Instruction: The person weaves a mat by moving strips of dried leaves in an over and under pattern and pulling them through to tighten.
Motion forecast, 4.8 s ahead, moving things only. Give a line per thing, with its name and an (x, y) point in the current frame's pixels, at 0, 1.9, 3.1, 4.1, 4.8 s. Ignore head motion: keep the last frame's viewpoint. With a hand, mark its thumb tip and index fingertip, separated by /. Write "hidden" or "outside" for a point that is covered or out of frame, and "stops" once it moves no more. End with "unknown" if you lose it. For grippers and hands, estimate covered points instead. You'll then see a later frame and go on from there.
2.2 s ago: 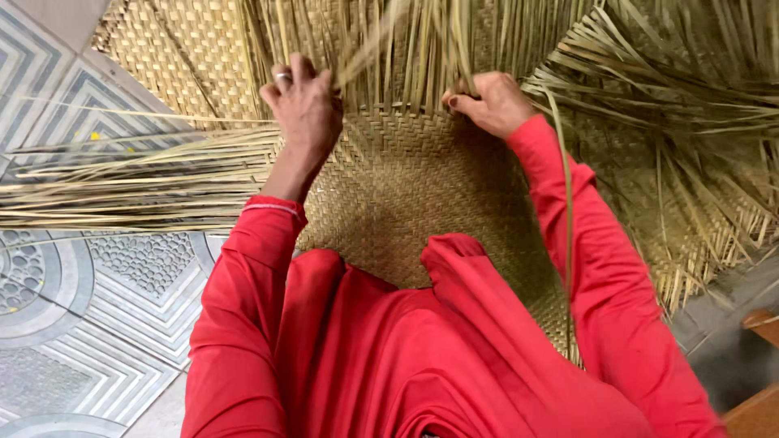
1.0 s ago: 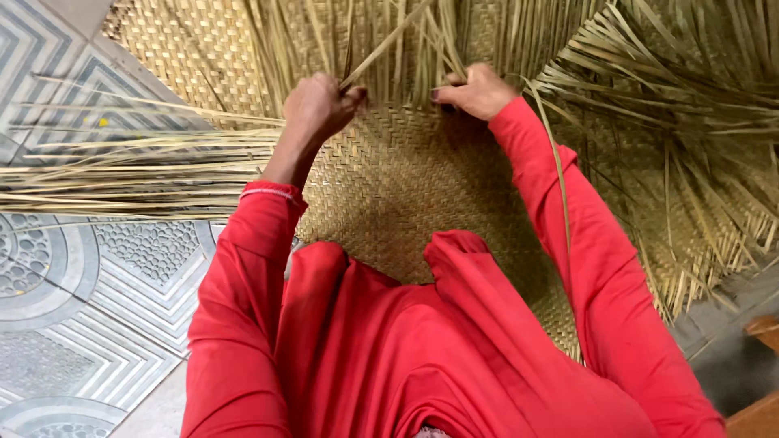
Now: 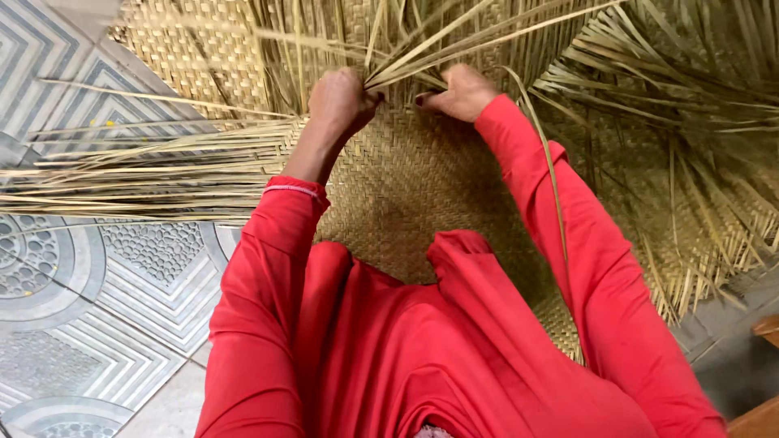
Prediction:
bunch of dried leaf strips: (416, 46) (473, 78) (486, 47) (508, 70) (509, 90)
bunch of dried leaf strips: (444, 36) (425, 41) (439, 39) (446, 40) (436, 44)
long dried leaf strip: (557, 195) (559, 208) (565, 200) (579, 199) (587, 207)
left hand: (376, 91)/(364, 97) (409, 100)/(402, 109) (427, 89)/(406, 106) (428, 101)/(411, 110) (421, 109)/(413, 117)
right hand: (416, 100)/(443, 101) (427, 107)/(428, 104) (437, 109)/(439, 112) (443, 106)/(441, 103) (457, 79)/(433, 73)

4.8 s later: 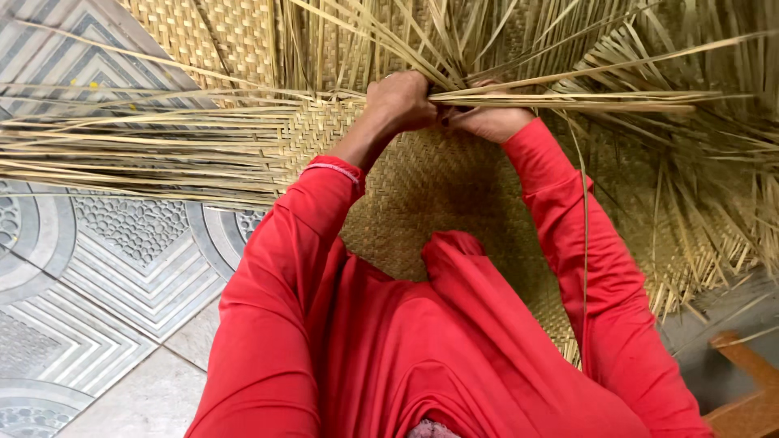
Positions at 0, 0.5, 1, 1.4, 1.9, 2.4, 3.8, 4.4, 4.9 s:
bunch of dried leaf strips: (523, 97) (520, 104) (524, 112) (526, 107) (521, 71) (498, 46) (426, 26) (490, 79) (479, 41)
bunch of dried leaf strips: (453, 43) (474, 43) (489, 43) (462, 44) (448, 41) (428, 39) (519, 57) (444, 35) (510, 50)
long dried leaf strip: (587, 219) (572, 219) (590, 218) (574, 219) (572, 221) (576, 218) (620, 218) (590, 230) (601, 240)
left hand: (433, 107)/(424, 114) (428, 106)/(421, 112) (429, 101)/(442, 90) (438, 108)/(423, 111) (440, 93)/(427, 108) (445, 88)/(435, 105) (409, 76)/(415, 86) (424, 93)/(421, 96) (420, 80)/(419, 74)
right hand: (470, 80)/(447, 71) (451, 119)/(443, 103) (503, 77)/(492, 72) (475, 102)/(463, 93) (448, 109)/(462, 118) (445, 114)/(448, 99) (484, 11)/outside (445, 92)/(448, 96) (489, 62)/(475, 67)

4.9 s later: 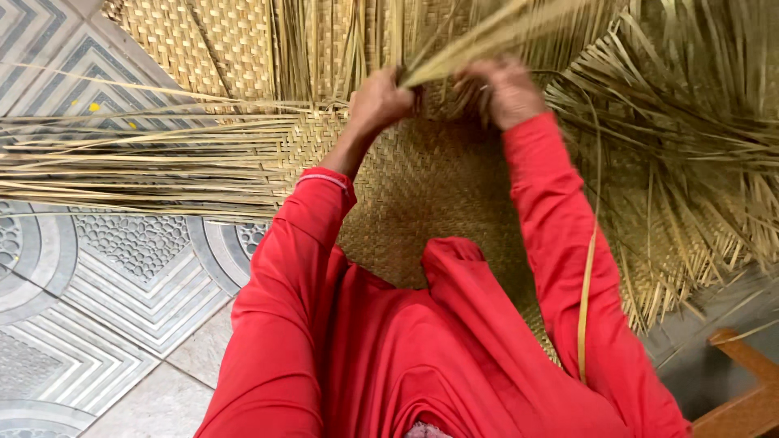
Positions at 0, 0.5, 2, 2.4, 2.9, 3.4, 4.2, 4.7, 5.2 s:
bunch of dried leaf strips: (469, 46) (496, 34) (368, 33) (363, 34) (354, 34) (342, 34) (385, 42) (386, 43) (416, 86)
bunch of dried leaf strips: (499, 55) (529, 45) (504, 60) (504, 60) (511, 61) (499, 53) (521, 56) (513, 55) (521, 46)
long dried leaf strip: (594, 237) (683, 252) hidden hidden hidden hidden hidden hidden hidden
left hand: (412, 85)/(412, 80) (489, 60)/(517, 52) (326, 96)/(317, 100) (329, 95)/(319, 105) (341, 91)/(334, 85) (331, 89)/(332, 103) (358, 91)/(354, 93) (372, 91)/(354, 99) (381, 103)/(380, 100)
right hand: (479, 66)/(466, 72) (604, 28)/outside (492, 150)/(488, 153) (494, 108)/(491, 102) (507, 109)/(525, 122) (506, 105)/(496, 106) (501, 103)/(496, 107) (509, 107)/(505, 106) (496, 109)/(502, 118)

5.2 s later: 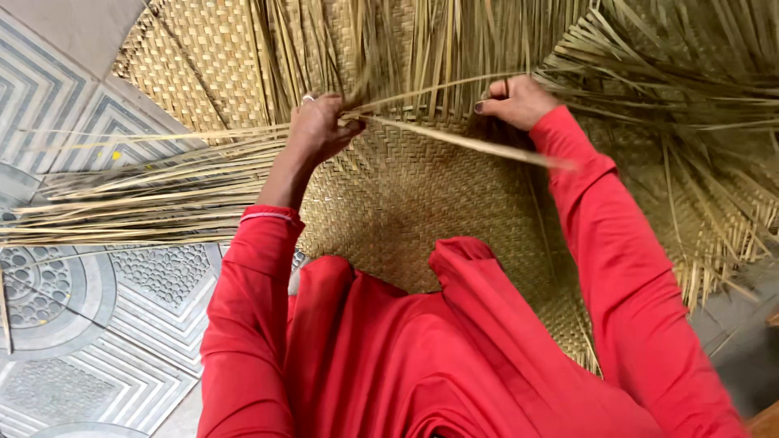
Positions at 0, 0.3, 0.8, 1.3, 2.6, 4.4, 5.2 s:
bunch of dried leaf strips: (396, 97) (388, 61) (340, 35) (441, 77) (428, 58) (490, 80) (492, 75)
bunch of dried leaf strips: (493, 43) (503, 44) (480, 47) (491, 48) (468, 47) (459, 42) (454, 40)
left hand: (363, 119)/(362, 116) (366, 110)/(352, 109) (356, 74)/(360, 78) (370, 105)/(368, 119) (396, 95)/(398, 92) (426, 106)/(415, 98) (433, 110)/(412, 117)
right hand: (478, 108)/(485, 115) (484, 100)/(486, 103) (468, 103)/(472, 111) (475, 115)/(480, 115) (459, 103)/(468, 112) (442, 108)/(441, 91) (458, 110)/(446, 111)

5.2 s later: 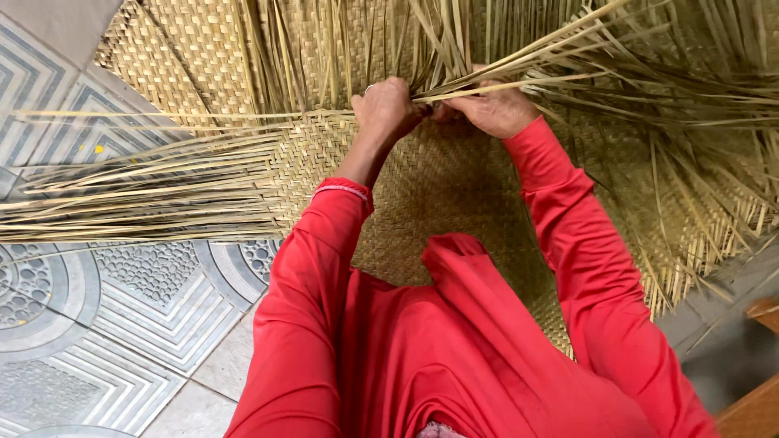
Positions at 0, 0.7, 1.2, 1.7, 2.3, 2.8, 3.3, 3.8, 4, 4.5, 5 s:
bunch of dried leaf strips: (487, 73) (437, 15) (348, 35) (348, 35) (338, 39) (331, 46) (328, 46) (290, 48) (289, 47) (326, 38) (350, 51)
bunch of dried leaf strips: (450, 36) (472, 39) (493, 42) (493, 42) (493, 42) (511, 48) (516, 43) (494, 32) (487, 33) (483, 34) (475, 37)
long dried leaf strip: hidden hidden hidden hidden (593, 194) (578, 188) (586, 205) (583, 192) (590, 202) (568, 193) (570, 195)
left hand: (428, 107)/(406, 113) (448, 55)/(495, 24) (292, 96)/(294, 77) (293, 105)/(305, 106) (301, 94)/(302, 98) (321, 98)/(320, 108) (303, 85)/(297, 103) (311, 74)/(316, 93) (316, 78)/(314, 94) (325, 89)/(321, 97) (320, 92)/(311, 103)

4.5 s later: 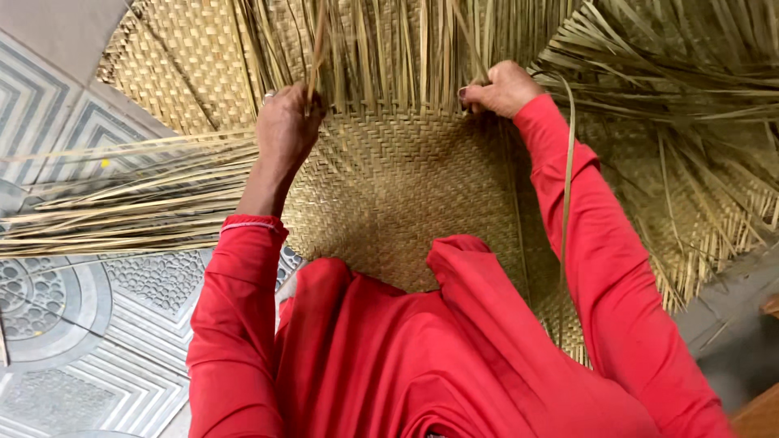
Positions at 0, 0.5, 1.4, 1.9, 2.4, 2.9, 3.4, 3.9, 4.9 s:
bunch of dried leaf strips: (319, 49) (344, 60) (366, 65) (363, 53) (330, 49) (389, 59) (375, 23) (392, 23) (384, 16)
bunch of dried leaf strips: (472, 43) (465, 44) (448, 40) (458, 34) (454, 40) (429, 42) (415, 11) outside (409, 23)
long dried leaf strip: (567, 195) (569, 197) (567, 192) (552, 189) (566, 186) (547, 187) (547, 180) (550, 169) (514, 146)
left hand: (320, 98)/(316, 107) (316, 101)/(307, 112) (339, 114)/(334, 105) (340, 100)/(329, 103) (344, 95)/(342, 100) (349, 96)/(343, 104) (357, 101)/(341, 99) (365, 107)/(354, 102) (356, 88)/(362, 95)
right hand: (461, 93)/(468, 106) (454, 101)/(458, 105) (456, 100)/(458, 104) (461, 95)/(461, 88) (451, 95)/(465, 94) (434, 103)/(430, 100) (427, 97)/(448, 104) (454, 118)/(449, 113) (407, 93)/(423, 102)

